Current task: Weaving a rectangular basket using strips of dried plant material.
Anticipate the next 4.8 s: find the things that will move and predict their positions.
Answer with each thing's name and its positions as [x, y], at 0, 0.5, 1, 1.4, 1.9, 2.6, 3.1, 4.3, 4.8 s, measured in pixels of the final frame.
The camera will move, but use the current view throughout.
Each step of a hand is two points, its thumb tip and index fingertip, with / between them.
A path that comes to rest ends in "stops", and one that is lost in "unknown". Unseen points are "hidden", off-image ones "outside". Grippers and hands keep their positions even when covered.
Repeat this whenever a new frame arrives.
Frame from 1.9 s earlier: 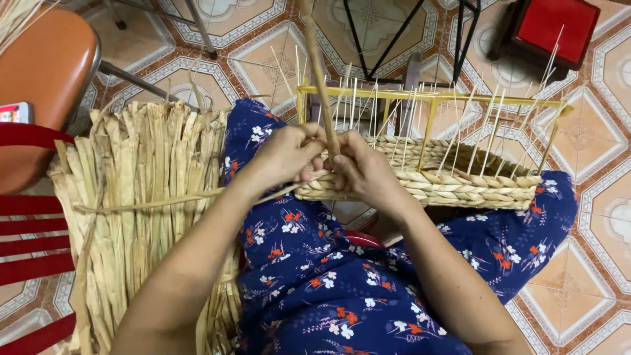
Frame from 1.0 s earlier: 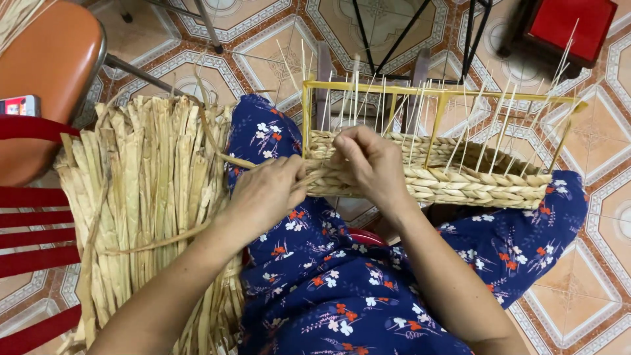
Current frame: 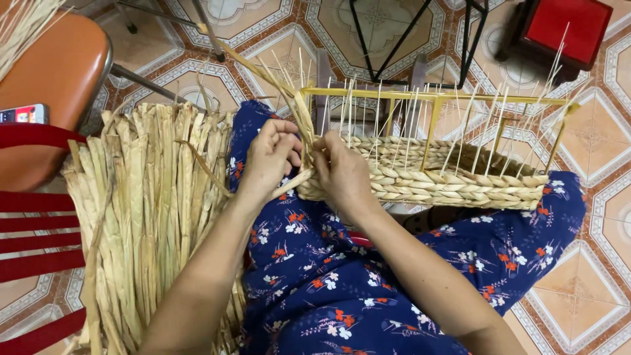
rectangular woven basket with yellow frame: [427, 158] [426, 159] [417, 158] [414, 166] [413, 168] [416, 163] [413, 157] [415, 157] [419, 158]
long dried plant strip with frayed tip: [261, 74] [260, 62] [349, 62] [368, 80] [339, 101] [175, 151] [177, 150] [161, 228] [252, 255]
thin dried plant strip with brown tip: [205, 168] [205, 168] [205, 168] [205, 168] [205, 168] [205, 168] [210, 218] [229, 100] [288, 105]
left hand: [294, 139]/[299, 134] [301, 151]/[313, 139] [299, 139]/[295, 132] [277, 141]/[279, 141] [277, 154]/[285, 152] [188, 166]/[202, 163] [294, 196]/[297, 187] [292, 143]/[286, 136] [299, 157]/[307, 151]
right hand: [314, 152]/[322, 145] [312, 158]/[309, 157] [538, 160]/[544, 147] [532, 177]/[525, 170] [534, 174]/[527, 167] [539, 171]/[539, 162] [295, 156]/[283, 136] [306, 154]/[293, 142] [311, 142]/[309, 127]

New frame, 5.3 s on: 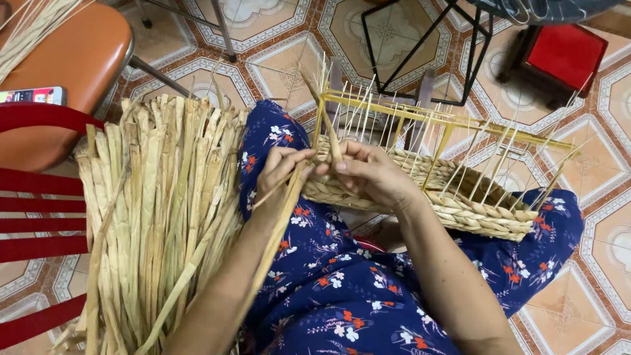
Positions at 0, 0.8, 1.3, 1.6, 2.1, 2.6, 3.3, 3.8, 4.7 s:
long dried plant strip with frayed tip: [271, 242] [471, 164] [424, 168] [444, 181] [458, 181] [458, 181] hidden hidden [409, 93]
thin dried plant strip with brown tip: [328, 126] [325, 256] [335, 261] [363, 256] [430, 140] [403, 103] [376, 156] [376, 162] hidden
left hand: [311, 169]/[311, 150] [318, 165]/[320, 160] [325, 160]/[330, 148] [330, 160]/[336, 151] [335, 165]/[339, 160] [334, 158]/[339, 154] [329, 145]/[331, 137] [340, 146]/[341, 144] [335, 163]/[339, 160]
right hand: [338, 167]/[330, 157] [336, 166]/[330, 158] [344, 178]/[352, 155] [351, 175]/[361, 162] [363, 163]/[354, 147] [358, 178]/[349, 157] [392, 182]/[392, 170] [350, 189]/[356, 179] [375, 130]/[383, 119]

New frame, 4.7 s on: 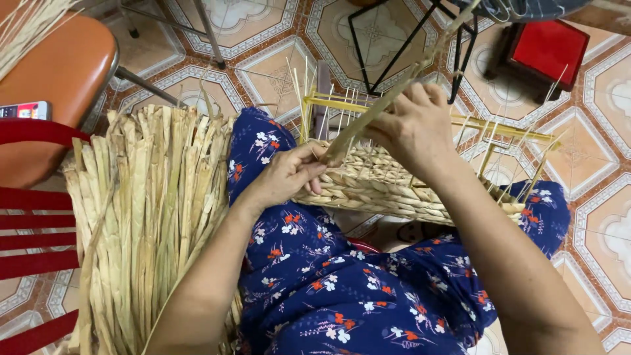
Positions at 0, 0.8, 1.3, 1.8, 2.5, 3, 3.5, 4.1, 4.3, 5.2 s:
long dried plant strip with frayed tip: [394, 94] [414, 264] [346, 186] [407, 132] [468, 116] [377, 200] [381, 212] [388, 228] [381, 219] [381, 216]
thin dried plant strip with brown tip: hidden hidden hidden hidden [366, 234] [367, 239] [433, 192] [358, 114] [385, 119] hidden
left hand: [325, 166]/[329, 162] [325, 162]/[328, 158] [329, 163]/[332, 159] [334, 168]/[332, 161] [343, 166]/[353, 162] [339, 154]/[345, 157] [350, 170]/[351, 150] [340, 167]/[343, 162] [349, 163]/[352, 158] [358, 166]/[359, 152]
right hand: [364, 131]/[371, 120] [397, 215]/[396, 203] [348, 196]/[354, 186] [378, 183]/[364, 151] [367, 184]/[378, 159] [382, 216]/[400, 216] [387, 198]/[376, 184] [377, 187]/[358, 181] [376, 180]/[361, 172] [397, 220]/[381, 211]

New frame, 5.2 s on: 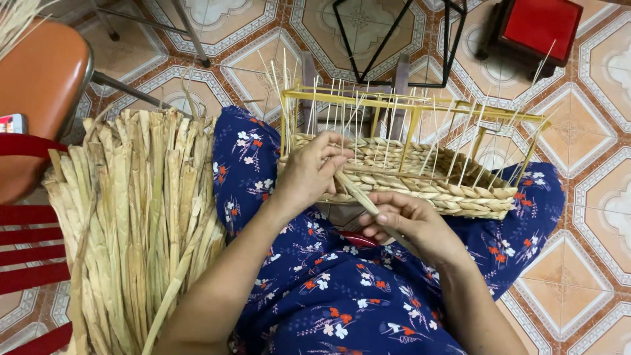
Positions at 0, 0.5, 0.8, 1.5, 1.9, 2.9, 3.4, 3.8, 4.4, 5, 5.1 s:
long dried plant strip with frayed tip: [370, 205] [409, 148] [388, 241] [410, 235] [412, 237] [414, 225] [370, 210] [358, 209] [371, 149] [383, 90] [389, 99]
long pale dried plant strip: hidden hidden hidden hidden [165, 138] [372, 185] [508, 216] [500, 198] [503, 203] [489, 269] [493, 273]
left hand: [342, 156]/[343, 142] [341, 174]/[356, 173] [334, 167]/[353, 170] [214, 139]/[204, 129] [170, 154]/[164, 143] [338, 164]/[336, 156] [332, 179]/[331, 174] [339, 162]/[330, 156] [351, 171]/[353, 165] [340, 160]/[346, 150] [347, 159]/[350, 154]
right hand: [387, 207]/[370, 200] [427, 181]/[415, 171] [349, 215]/[350, 171] [376, 191]/[375, 178] [387, 183]/[380, 171] unknown

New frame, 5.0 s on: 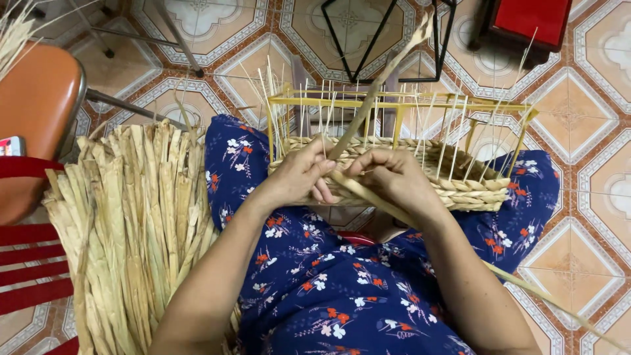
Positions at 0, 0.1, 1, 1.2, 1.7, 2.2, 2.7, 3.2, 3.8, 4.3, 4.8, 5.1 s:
long dried plant strip with frayed tip: [375, 91] [381, 99] [429, 167] [423, 173] [409, 189] [395, 204] [379, 193] hidden hidden hidden hidden hidden
thin dried plant strip with brown tip: hidden hidden hidden [384, 209] [379, 212] [383, 213] [367, 197] hidden hidden hidden [368, 143] [379, 154]
long pale dried plant strip: [488, 266] [491, 271] [371, 204] [493, 221] [489, 165] [475, 180] [479, 171] [504, 185] [504, 189] [505, 192] [499, 214] [503, 229]
left hand: [333, 163]/[339, 152] [341, 162]/[344, 156] [354, 164]/[354, 157] [357, 175]/[360, 173] [348, 170]/[352, 168] [362, 169]/[369, 168] [360, 159]/[358, 152] [379, 177]/[378, 167] [348, 159]/[355, 158] [358, 166]/[354, 165] [351, 164]/[352, 162] [362, 173]/[369, 165]
right hand: [371, 173]/[352, 170] [372, 169]/[358, 156] [379, 213]/[386, 201] [399, 192]/[400, 183] [381, 169]/[370, 162] [402, 180]/[410, 158] [381, 207]/[398, 188] [395, 180]/[399, 169] [374, 201]/[382, 188] [383, 176]/[380, 169] [361, 187]/[362, 178] [390, 183]/[394, 169]

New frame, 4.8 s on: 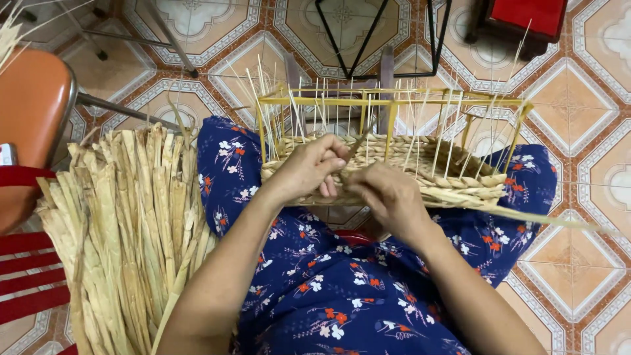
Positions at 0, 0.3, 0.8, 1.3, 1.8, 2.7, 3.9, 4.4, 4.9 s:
thin dried plant strip with brown tip: [360, 141] [371, 152] [389, 168] hidden hidden hidden hidden hidden hidden
long pale dried plant strip: [493, 209] [497, 223] [493, 217] [502, 227] [554, 284] [514, 204] [345, 77] [339, 81] [356, 92]
left hand: [343, 162]/[344, 160] [355, 171]/[362, 163] [359, 159]/[363, 159] [358, 162]/[359, 162] [369, 165]/[376, 162] [385, 171]/[380, 164] [377, 163]/[380, 160] [361, 150]/[358, 146] [376, 185]/[382, 161]
right hand: [354, 186]/[354, 177] [383, 180]/[387, 167] [380, 200]/[382, 188] [392, 163]/[383, 151] [405, 173]/[408, 160] [412, 175]/[419, 167] [405, 172]/[406, 171] [422, 155]/[414, 150] [453, 163]/[439, 163]

